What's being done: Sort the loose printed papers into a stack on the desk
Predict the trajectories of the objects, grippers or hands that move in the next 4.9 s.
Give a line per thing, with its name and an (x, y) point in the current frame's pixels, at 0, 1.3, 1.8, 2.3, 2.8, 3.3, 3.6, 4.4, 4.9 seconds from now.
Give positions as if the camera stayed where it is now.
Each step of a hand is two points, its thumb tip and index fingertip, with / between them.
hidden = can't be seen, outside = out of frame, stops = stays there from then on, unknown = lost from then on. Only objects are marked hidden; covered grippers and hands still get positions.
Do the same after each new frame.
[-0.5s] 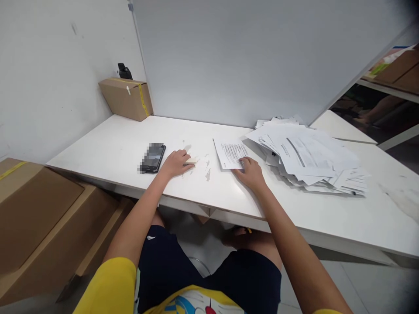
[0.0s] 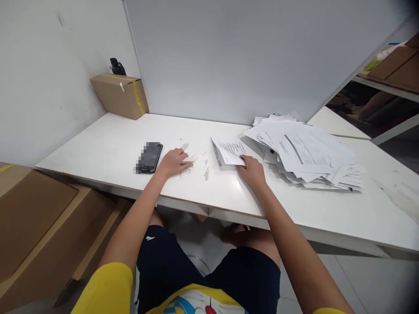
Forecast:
printed text sheets: (230, 152) (230, 157) (232, 154) (222, 163) (218, 165) (217, 161) (218, 164) (216, 162) (215, 162)
left hand: (191, 164)/(187, 159) (172, 150)/(168, 148) (214, 170)/(213, 163) (215, 155)/(220, 157) (212, 157)/(210, 160) (210, 155)/(213, 154) (207, 156)/(210, 152) (147, 153)/(146, 152) (198, 185)/(197, 181)
right hand: (240, 165)/(239, 156) (243, 168)/(239, 160) (246, 161)/(243, 158) (235, 171)/(228, 162) (236, 167)/(228, 161) (234, 171)/(223, 164) (231, 177)/(220, 169) (233, 179)/(223, 174) (231, 178)/(222, 174)

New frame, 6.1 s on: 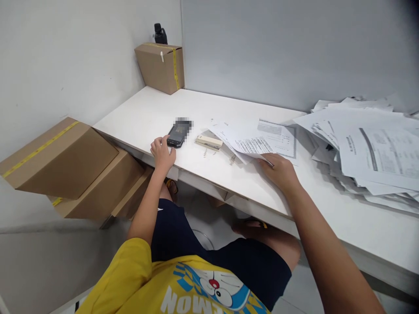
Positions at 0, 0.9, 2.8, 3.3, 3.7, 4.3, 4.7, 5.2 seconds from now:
printed text sheets: (245, 142) (245, 141) (247, 142) (247, 141) (246, 140) (245, 137) (248, 137) (259, 140)

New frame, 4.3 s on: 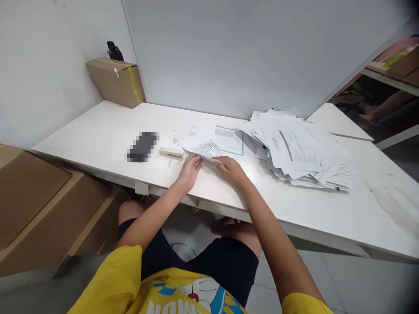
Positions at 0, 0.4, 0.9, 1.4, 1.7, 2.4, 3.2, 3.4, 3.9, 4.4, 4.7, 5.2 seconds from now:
printed text sheets: (204, 148) (205, 148) (219, 149) (222, 144) (221, 144) (212, 137) (230, 141) (229, 141) (217, 153) (213, 157) (208, 160) (207, 161)
left hand: (199, 157)/(196, 154) (205, 154)/(206, 151) (206, 148)/(203, 148) (218, 159)/(214, 156) (219, 161)/(216, 154) (210, 151)/(206, 145) (205, 148)/(203, 143) (206, 149)/(203, 143) (183, 150)/(185, 139) (180, 159)/(181, 143) (180, 158)/(181, 143) (175, 157)/(179, 145)
right hand: (216, 162)/(211, 162) (217, 164)/(211, 160) (233, 148)/(232, 142) (237, 147)/(236, 139) (236, 146)/(234, 138) (233, 145)/(224, 141) (250, 149)/(252, 140) (250, 148)/(248, 144) (241, 157)/(239, 155) (237, 160)/(235, 157) (232, 160)/(230, 156) (230, 159)/(228, 155)

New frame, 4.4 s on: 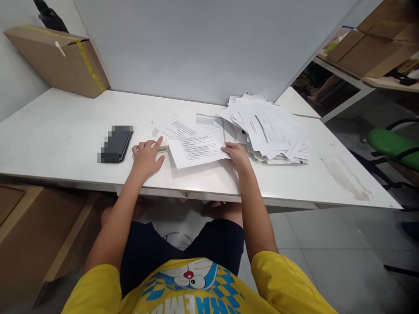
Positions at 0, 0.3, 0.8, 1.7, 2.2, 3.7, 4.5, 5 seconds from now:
printed text sheets: (198, 149) (194, 153) (192, 153) (208, 135) hidden (271, 115) stops
printed text sheets: (180, 131) (180, 131) (180, 131) (180, 131) (180, 131) (191, 170) (195, 168) (213, 196)
printed sheet with gray border: (209, 124) (209, 124) (209, 124) (209, 124) (209, 124) (206, 150) (202, 147) hidden
left hand: (163, 155)/(161, 138) (162, 155)/(161, 138) (157, 154)/(160, 140) (159, 153)/(156, 142) (158, 153)/(155, 140) (170, 159)/(166, 145) (166, 153)/(165, 143) (192, 201)/(198, 180)
right hand: (220, 149)/(217, 146) (216, 150)/(213, 146) (214, 149)/(211, 146) (232, 136)/(228, 132) unknown

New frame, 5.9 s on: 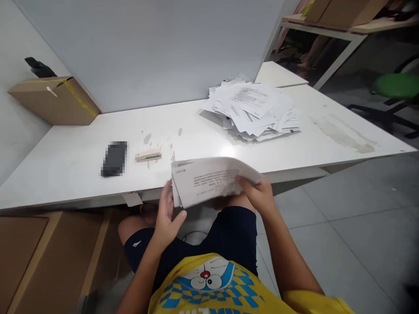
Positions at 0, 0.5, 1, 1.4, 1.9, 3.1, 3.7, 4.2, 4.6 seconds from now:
printed text sheets: (213, 181) (202, 151) (186, 138) (183, 138) (193, 151) (198, 155) (248, 149) (240, 121) (235, 100)
cream stapler: (148, 155) (148, 155) (148, 155) (148, 155) (148, 155) (160, 154) (154, 156) (145, 153) (145, 153)
left hand: (182, 206)/(165, 180) (180, 160)/(182, 154) (182, 149)/(174, 137) (179, 147)/(166, 135) unknown
right hand: (236, 175)/(235, 175) (224, 147)/(223, 147) (226, 133)/(227, 133) (220, 135)/(221, 135) (224, 156)/(222, 147) (213, 162)/(211, 156) (263, 170)/(266, 159) unknown

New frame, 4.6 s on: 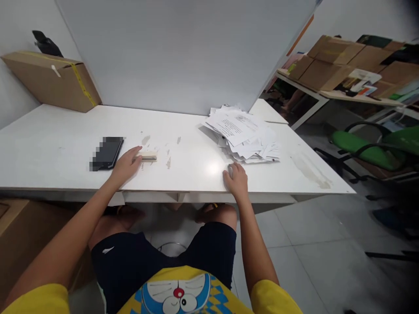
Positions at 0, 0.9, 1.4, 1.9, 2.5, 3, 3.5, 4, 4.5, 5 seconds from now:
printed text sheets: (233, 125) (233, 125) (236, 123) (214, 144) (206, 144) hidden hidden hidden hidden hidden
printed sheet with gray border: hidden hidden hidden (238, 120) (234, 125) (205, 134) (201, 137) (209, 147) (204, 152) (190, 171)
left hand: (141, 157)/(142, 148) (206, 145)/(210, 139) (214, 131)/(214, 127) (206, 135)/(206, 136) (196, 137)/(194, 134) (196, 131)/(201, 131) (191, 137)/(190, 135) (179, 153)/(177, 145) (183, 156)/(178, 153) (150, 162)/(157, 154)
right hand: (225, 173)/(227, 166) (227, 141)/(237, 131) (235, 138)/(235, 136) (212, 161)/(206, 159) (241, 140)/(237, 141) (212, 156)/(209, 154) (223, 154)/(224, 153) (221, 155)/(226, 150) (219, 162)/(218, 155) (212, 174)/(211, 168)

